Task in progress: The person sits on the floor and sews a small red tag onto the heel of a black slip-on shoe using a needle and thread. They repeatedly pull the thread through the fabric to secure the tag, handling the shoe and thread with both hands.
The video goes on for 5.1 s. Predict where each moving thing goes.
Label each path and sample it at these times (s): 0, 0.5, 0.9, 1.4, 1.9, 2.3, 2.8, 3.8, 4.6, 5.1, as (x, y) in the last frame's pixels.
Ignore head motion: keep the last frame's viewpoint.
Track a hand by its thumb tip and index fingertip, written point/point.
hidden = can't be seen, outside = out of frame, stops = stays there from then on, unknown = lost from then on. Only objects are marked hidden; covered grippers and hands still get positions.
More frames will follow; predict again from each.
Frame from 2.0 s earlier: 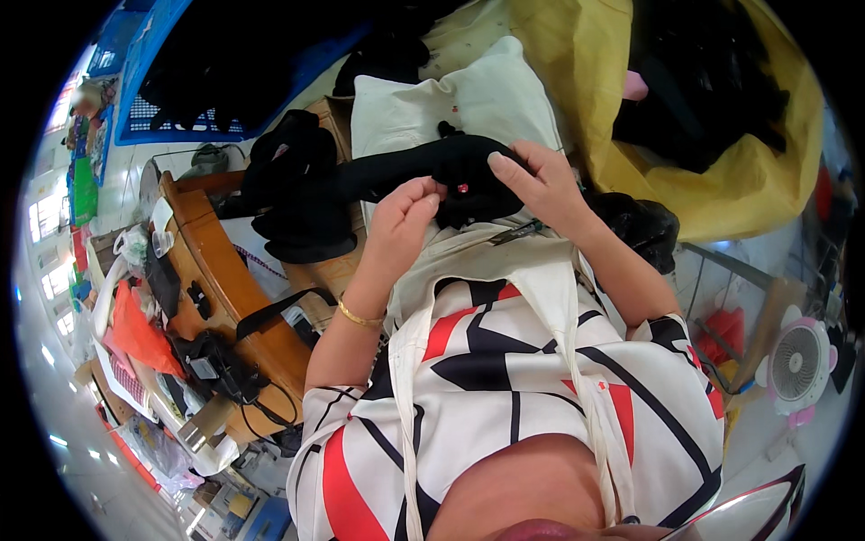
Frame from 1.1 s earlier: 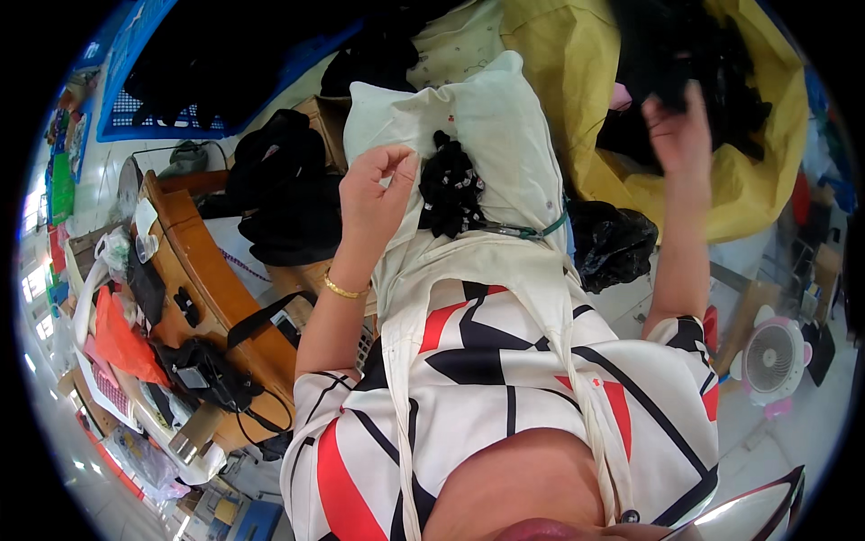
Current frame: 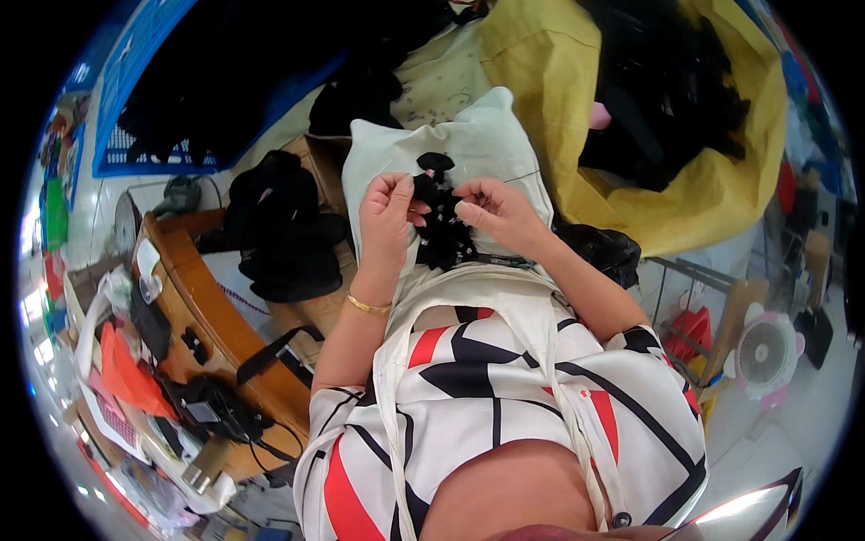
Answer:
black slip-on shoe: hidden hidden hidden hidden hidden hidden hidden hidden (257, 219) (277, 208)
small black bow with pink gem: (430, 173) (421, 181) (441, 188) (429, 199) (428, 232) (428, 240) (437, 255) hidden (422, 230) (433, 214)
sewing needle with black thread: hidden hidden (442, 167) (441, 172) (443, 228) (442, 234) (440, 246) hidden (433, 225) (440, 206)
left hand: (406, 179)/(410, 181) (407, 191)/(408, 188) (407, 186)/(393, 171) (426, 210)/(426, 200) (424, 241)/(426, 225) (425, 246)/(428, 231) (433, 259)/(431, 245) (423, 245)/(421, 227) (422, 231)/(414, 224) (238, 214)/(252, 206)
right hand: (461, 205)/(458, 197) (437, 197)/(440, 191) (446, 186)/(448, 191) (454, 185)/(446, 184) (465, 224)/(454, 224) (466, 230)/(452, 229) (451, 246)/(446, 247) (430, 259)/(427, 253) (447, 223)/(440, 212) (437, 213)/(440, 213)

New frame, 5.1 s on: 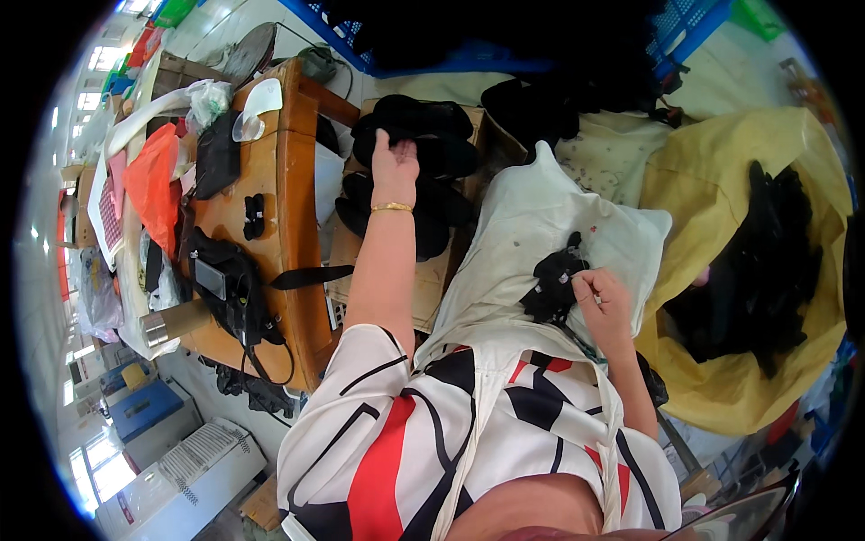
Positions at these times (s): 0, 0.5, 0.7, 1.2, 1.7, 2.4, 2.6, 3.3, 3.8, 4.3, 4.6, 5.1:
black slip-on shoe: (422, 151) (517, 218) (526, 241) (535, 242) (528, 242) (528, 244) (526, 243) (522, 242) (526, 249) (578, 254) (593, 277) (577, 269)
sewing needle with black thread: (582, 277) (596, 267) (582, 274) (559, 254) (541, 258) (542, 259) (543, 262) (543, 259) (578, 275) (611, 290) (628, 299) (653, 318)
left hand: (381, 127)/(396, 130) (509, 240)/(516, 214) (523, 274)/(522, 259) (531, 249)/(539, 248) (522, 248)/(529, 249) (533, 254)/(539, 247) (533, 254)/(539, 251) (532, 250)/(535, 252) (538, 271)/(546, 257) (564, 302)/(569, 287) (590, 290)/(572, 285) (566, 290)/(562, 283)
right hand: (578, 281)/(578, 282) (600, 279)/(596, 282) (584, 280)/(584, 282) (552, 278)/(554, 267) (550, 274)/(548, 271) (548, 272)/(544, 272) (547, 269)/(546, 271) (546, 268)/(548, 265) (555, 259)/(561, 254) (632, 280)/(622, 283) (636, 300)/(628, 304) (683, 311)/(679, 309)

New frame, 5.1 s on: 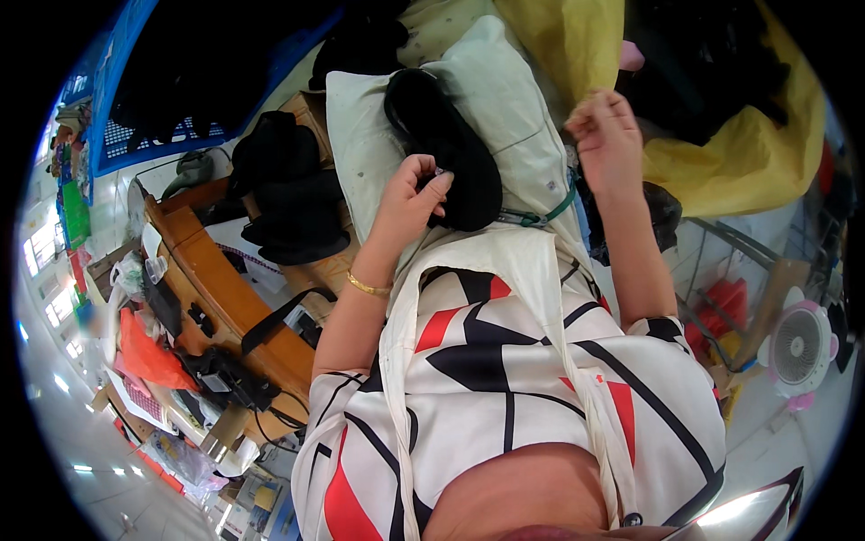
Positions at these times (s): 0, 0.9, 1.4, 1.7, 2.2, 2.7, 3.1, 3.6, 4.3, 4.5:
black slip-on shoe: (449, 146) (437, 137) (437, 137) (437, 137) (437, 137) (437, 137) (437, 137) (438, 151) (435, 159) (436, 159)
small black bow with pink gem: (438, 173) (446, 177) (468, 178) (471, 177) (472, 177) (471, 177) (452, 178) (440, 204) (440, 228) (440, 230)
sewing needle with black thread: (566, 127) (455, 176) hidden hidden hidden hidden hidden (442, 200) (581, 119) (481, 188)
left hand: (448, 175)/(445, 171) (434, 170)/(446, 170) (457, 185)/(456, 177) (460, 180)/(458, 170) (463, 181)/(461, 174) (468, 186)/(464, 179) (449, 188)/(444, 178) (449, 207)/(448, 197) (436, 230)/(439, 218) (432, 234)/(437, 220)
right hand: (594, 94)/(588, 96) (475, 182)/(469, 176) (477, 185)/(475, 187) (482, 183)/(477, 184) (484, 183)/(477, 181) (493, 167)/(470, 149) (467, 176)/(454, 164) (449, 195)/(455, 190) (602, 127)/(583, 128) (498, 182)/(489, 183)

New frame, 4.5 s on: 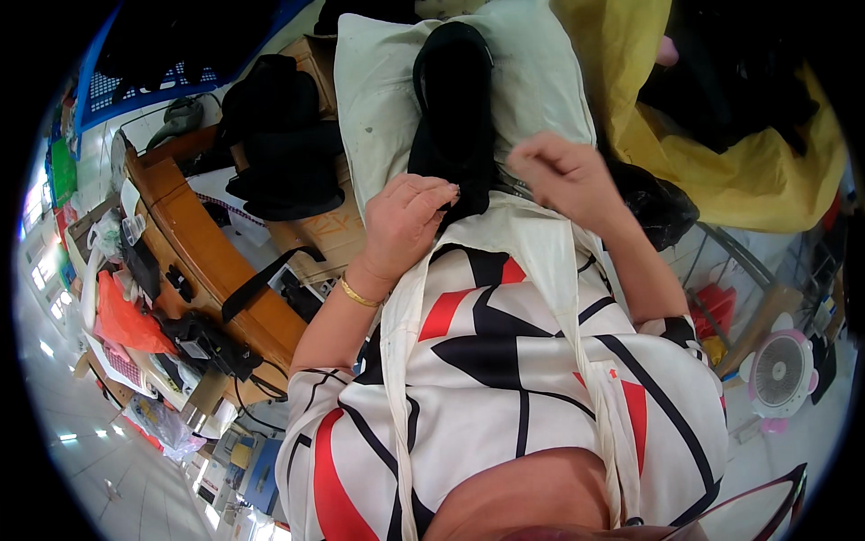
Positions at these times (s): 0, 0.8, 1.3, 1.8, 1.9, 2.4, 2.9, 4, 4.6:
small black bow with pink gem: (453, 202) (460, 195) (464, 201) (460, 192) (458, 189) (457, 183) (456, 182) (453, 197) (460, 184)
sewing needle with black thread: (507, 162) (464, 175) (441, 176) (444, 133) (486, 81) (462, 170) (465, 186) (438, 170) (445, 101)
right hand: (528, 159)/(516, 158) (486, 184)/(476, 174) (461, 171)/(460, 161) (453, 125)/(456, 134) (513, 76)/(501, 87) (484, 178)/(481, 173) (484, 194)/(478, 186) (453, 174)/(460, 168) (443, 107)/(445, 126)

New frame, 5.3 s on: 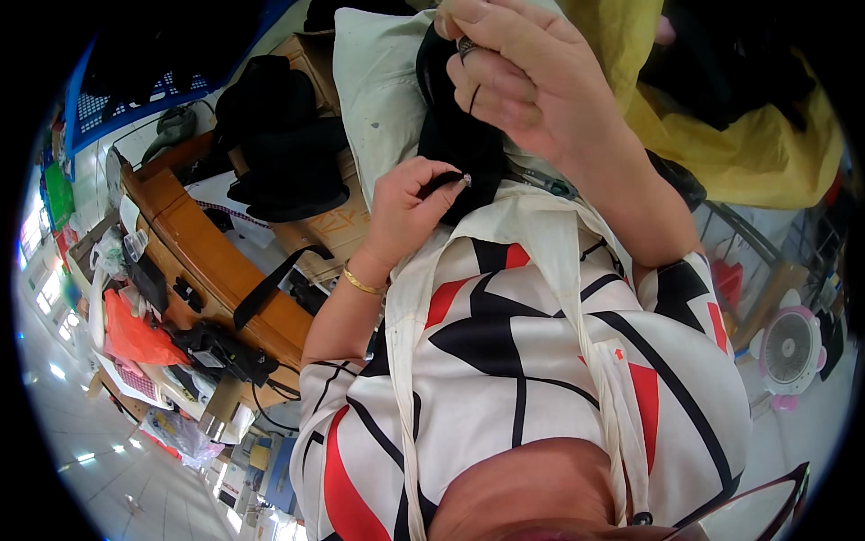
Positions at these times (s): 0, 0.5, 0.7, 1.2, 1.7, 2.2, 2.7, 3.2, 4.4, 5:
black slip-on shoe: (456, 124) (456, 116) (458, 113) (380, 89) (413, 140) (402, 143) (408, 139) (407, 136) (414, 137) (416, 139)
small black bow with pink gem: (466, 179) (465, 169) (474, 166) (426, 137) (371, 108) (372, 117) (373, 107) (365, 107) (373, 113) (375, 100)
sewing needle with black thread: (441, 19) outside (558, 2) (619, 9) (567, 65) (521, 68) (477, 75) (439, 84) (431, 94) (585, 110)
left hand: (459, 185)/(455, 176) (445, 183)/(420, 184) (451, 200)/(419, 204) (294, 152)/(286, 122) (346, 79)/(329, 90) (382, 127)/(362, 121) (375, 111)/(360, 116) (354, 99)/(365, 116) (366, 113)/(363, 116) (397, 88)/(357, 107)
right hand: (464, 6)/(454, 32) outside (582, 9)/outside (699, 45)/(646, 45) (576, 50)/(568, 62) (392, 116)/(379, 90) (410, 119)/(430, 104) (444, 83)/(462, 80) (473, 66)/(464, 73) (610, 109)/(593, 108)

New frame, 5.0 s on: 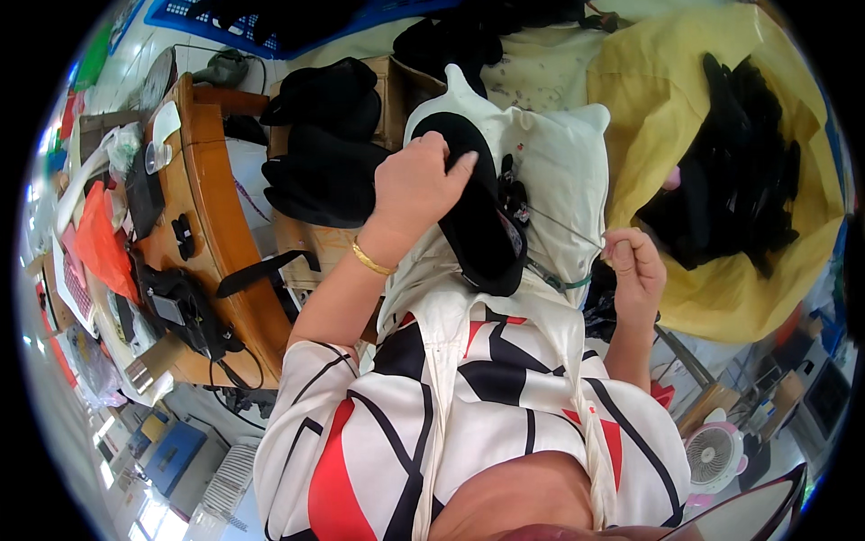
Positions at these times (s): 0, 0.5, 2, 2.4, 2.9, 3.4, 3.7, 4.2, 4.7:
small black bow with pink gem: (456, 161) (444, 172) (438, 173) (438, 174) hidden hidden hidden (448, 178) (447, 163)
sewing needle with black thread: (604, 237) (464, 177) (450, 173) (449, 174) hidden hidden hidden (605, 127) (494, 135)
left hand: (478, 161)/(436, 158) (440, 163)/(438, 164) (433, 163)/(433, 168) (432, 164)/(432, 168) (449, 162)/(449, 171) (457, 162)/(451, 174) (450, 162)/(447, 172) (452, 162)/(443, 175) (446, 168)/(443, 153)
right hand: (622, 242)/(610, 237) (480, 187)/(479, 186) (465, 178)/(466, 178) (466, 179)/(464, 178) (471, 165)/(474, 158) (462, 143)/(465, 146) (497, 115)/(492, 125) (609, 128)/(605, 126) (499, 140)/(495, 131)

